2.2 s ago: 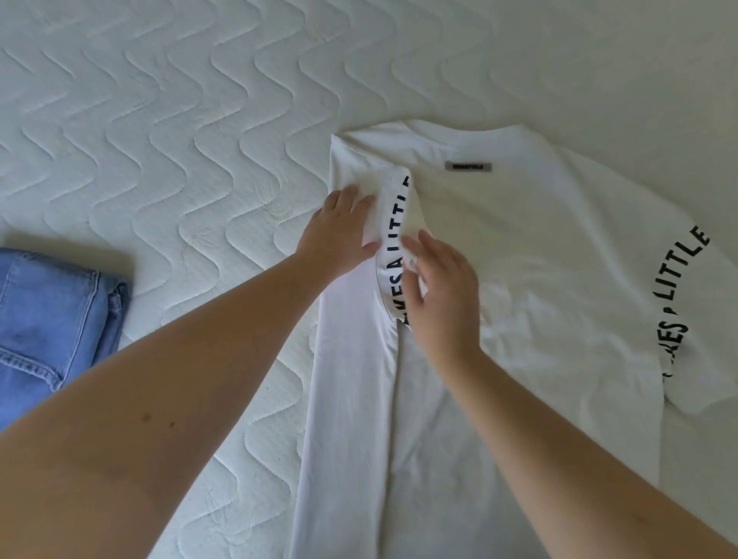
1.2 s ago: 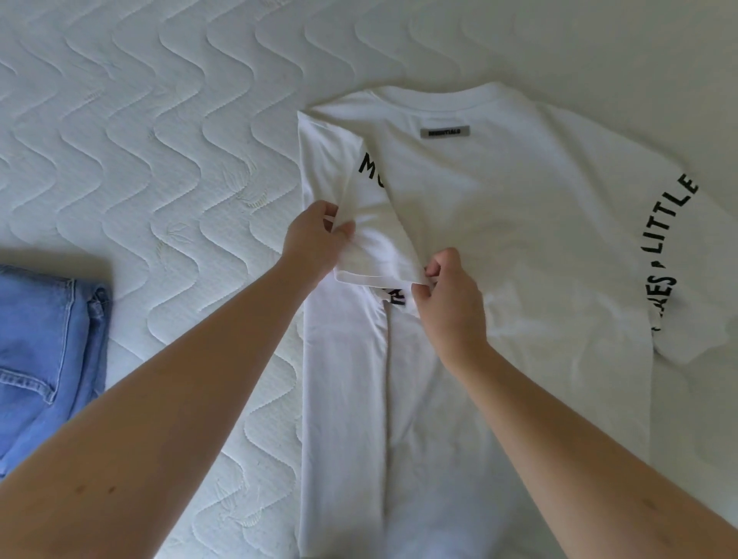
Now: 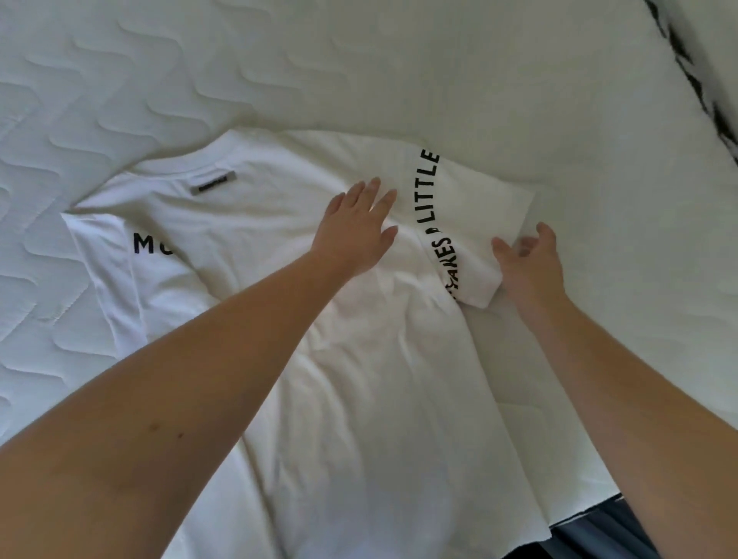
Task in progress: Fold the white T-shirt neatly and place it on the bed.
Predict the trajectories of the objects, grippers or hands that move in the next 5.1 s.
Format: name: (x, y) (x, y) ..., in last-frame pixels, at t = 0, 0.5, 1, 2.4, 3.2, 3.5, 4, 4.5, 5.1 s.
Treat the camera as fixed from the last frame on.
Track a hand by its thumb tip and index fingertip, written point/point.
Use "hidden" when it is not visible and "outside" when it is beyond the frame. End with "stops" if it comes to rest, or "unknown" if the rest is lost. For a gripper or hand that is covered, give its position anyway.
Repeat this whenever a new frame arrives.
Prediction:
white T-shirt with black lettering: (323, 363) (327, 356) (314, 355) (287, 364) (296, 362) (292, 360) (287, 358) (282, 362) (290, 358)
left hand: (392, 224)/(388, 187) (404, 163)/(399, 141) (412, 130)/(408, 132) (290, 179)/(282, 186) (260, 249)/(249, 209) (213, 254)/(230, 216) (386, 351)/(385, 379) (360, 353)/(363, 352) (365, 432)/(363, 435)
right hand: (494, 239)/(538, 226) (491, 251)/(505, 264) (458, 256)/(481, 263) (302, 341)/(271, 328) (326, 348)/(311, 322) (329, 356)/(315, 317) (456, 450)/(470, 432) (459, 556)/(462, 527) outside/(437, 555)

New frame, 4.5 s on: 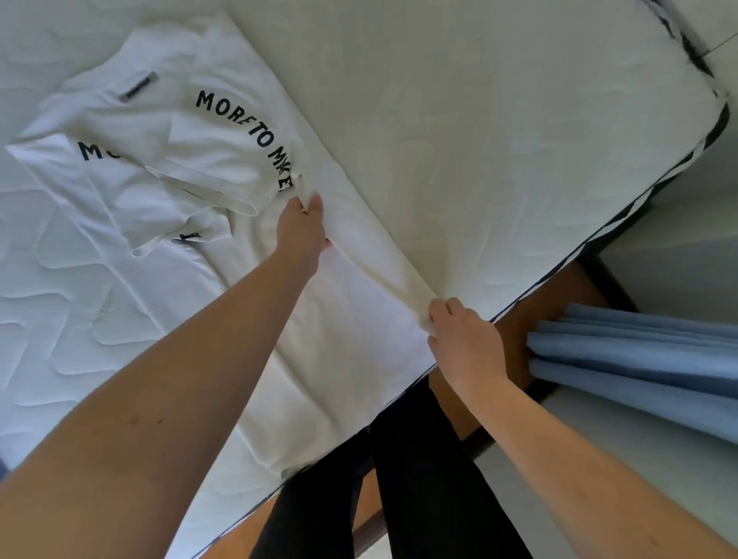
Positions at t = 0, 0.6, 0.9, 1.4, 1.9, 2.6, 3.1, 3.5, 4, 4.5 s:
white T-shirt with black lettering: (256, 242) (259, 248) (259, 247) (258, 244) (261, 245) (277, 241) (253, 237) (256, 231) (254, 232) (252, 223)
left hand: (314, 195)/(318, 200) (340, 267)/(340, 272) (363, 286)/(365, 284) (367, 316)/(360, 331) (365, 319)/(357, 337) (250, 171)/(247, 184) (196, 173)/(192, 162) (214, 144)/(206, 126) (225, 35)/(201, 28) (220, 16)/(217, 22)
right hand: (439, 331)/(437, 310) (429, 358)/(424, 341) (428, 306)/(438, 303) (425, 336)/(446, 330) (423, 335)/(446, 340) (333, 250)/(336, 221) (296, 215)/(300, 183) (291, 191)/(290, 155) (303, 159)/(300, 127) (304, 160)/(287, 131)

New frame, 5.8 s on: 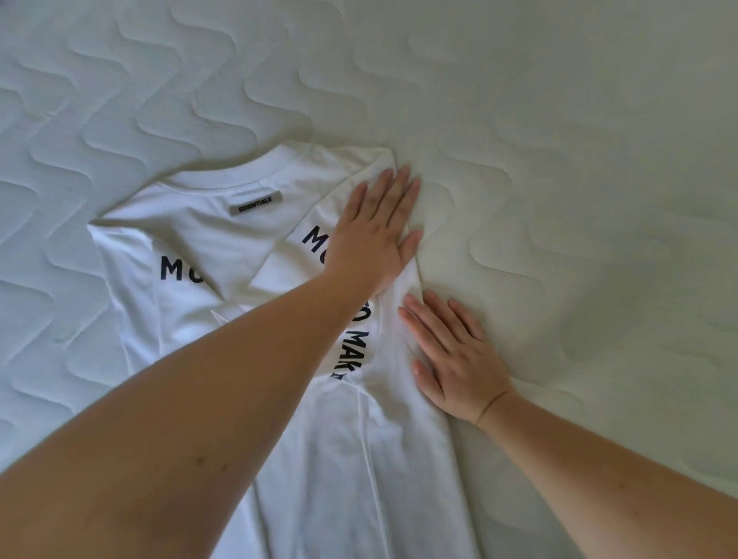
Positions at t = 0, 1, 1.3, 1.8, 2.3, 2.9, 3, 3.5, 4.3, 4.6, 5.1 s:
white T-shirt with black lettering: (323, 409) (305, 415) (304, 415) (304, 420) (303, 429) (303, 432) (304, 437) (313, 449) (321, 432) stops
left hand: (413, 227)/(409, 177) (396, 481)/(383, 482) outside/(405, 550) outside outside outside outside outside (291, 532)/outside (178, 396)/(188, 403) (285, 252)/(279, 223)
right hand: (415, 350)/(405, 303) (428, 447)/(448, 457) (444, 547)/(455, 533) outside outside outside outside outside (371, 462)/(379, 455) (309, 349)/(309, 349) (356, 240)/(354, 215)

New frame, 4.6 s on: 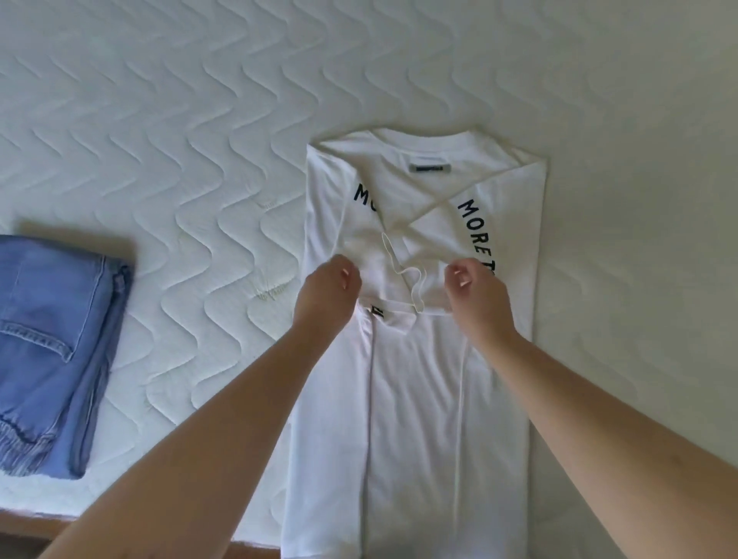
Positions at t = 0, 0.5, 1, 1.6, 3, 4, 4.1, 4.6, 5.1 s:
left hand: (352, 269)/(352, 278) (453, 200)/(450, 179) (501, 186)/(493, 185) (490, 185)/(472, 190) (328, 149)/(324, 151) (431, 228)/(420, 202) (433, 237)/(416, 205) (422, 234)/(415, 212) (405, 239)/(399, 235)
right hand: (450, 272)/(446, 273) (503, 210)/(504, 193) (527, 167)/(514, 159) (532, 176)/(540, 169) (376, 183)/(382, 191) (460, 208)/(473, 177) (454, 220)/(468, 184) (460, 264)/(464, 253) (452, 317)/(448, 314)

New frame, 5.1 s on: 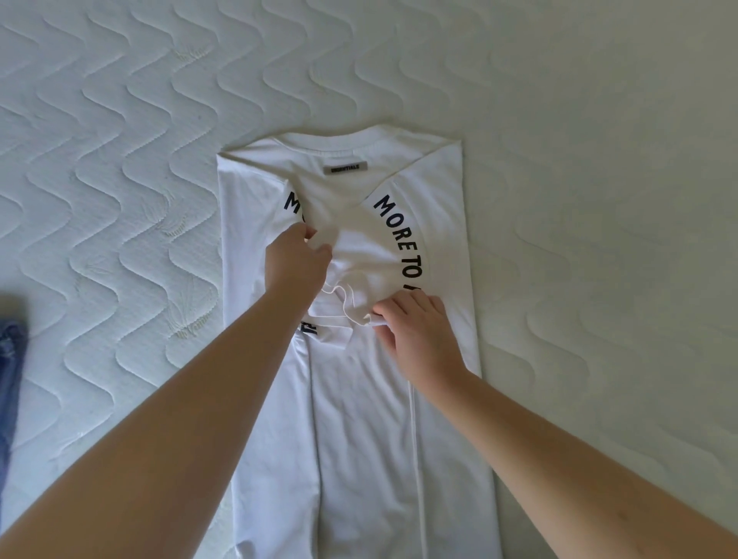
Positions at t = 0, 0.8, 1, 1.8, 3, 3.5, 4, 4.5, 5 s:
left hand: (324, 246)/(319, 242) (419, 291)/(426, 275) (400, 298)/(403, 275) (386, 296)/(381, 290) (272, 288)/(256, 292) (276, 289)/(261, 274) (357, 350)/(346, 312) (353, 432)/(334, 391) outside/(320, 516)
right hand: (387, 321)/(382, 319) (442, 236)/(424, 248) (411, 243)/(413, 249) (382, 207)/(401, 194) (312, 286)/(323, 276) (334, 295)/(349, 281) (382, 346)/(387, 306) (403, 435)/(402, 393) outside/(414, 522)

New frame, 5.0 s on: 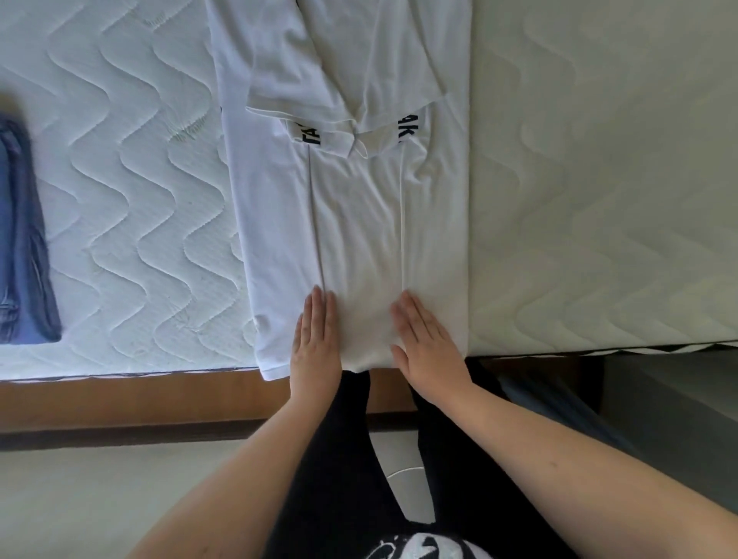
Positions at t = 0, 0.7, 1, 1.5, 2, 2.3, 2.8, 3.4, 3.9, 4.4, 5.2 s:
white T-shirt with black lettering: (355, 171) (358, 176) (358, 175) (355, 176) (354, 176) (353, 175) (352, 174) (349, 169) (348, 161) stops
left hand: (319, 341)/(321, 298) (389, 307)/(384, 282) (423, 249)/(410, 250) (409, 287)/(397, 282) (391, 324)/(384, 324) (391, 338)/(382, 332) (388, 335)/(380, 334) (381, 187)/(381, 194) (388, 125)/(374, 118) (406, 66)/(390, 61) (378, 7)/(362, 2)
right hand: (395, 345)/(399, 305) (463, 303)/(482, 283) (450, 304)/(465, 305) (442, 324)/(447, 336) (438, 291)/(446, 295) (436, 313)/(446, 320) (441, 330)/(461, 336) (446, 204)/(451, 215) (445, 164)/(465, 152) (449, 107)/(466, 98) (440, 39)/(459, 47)

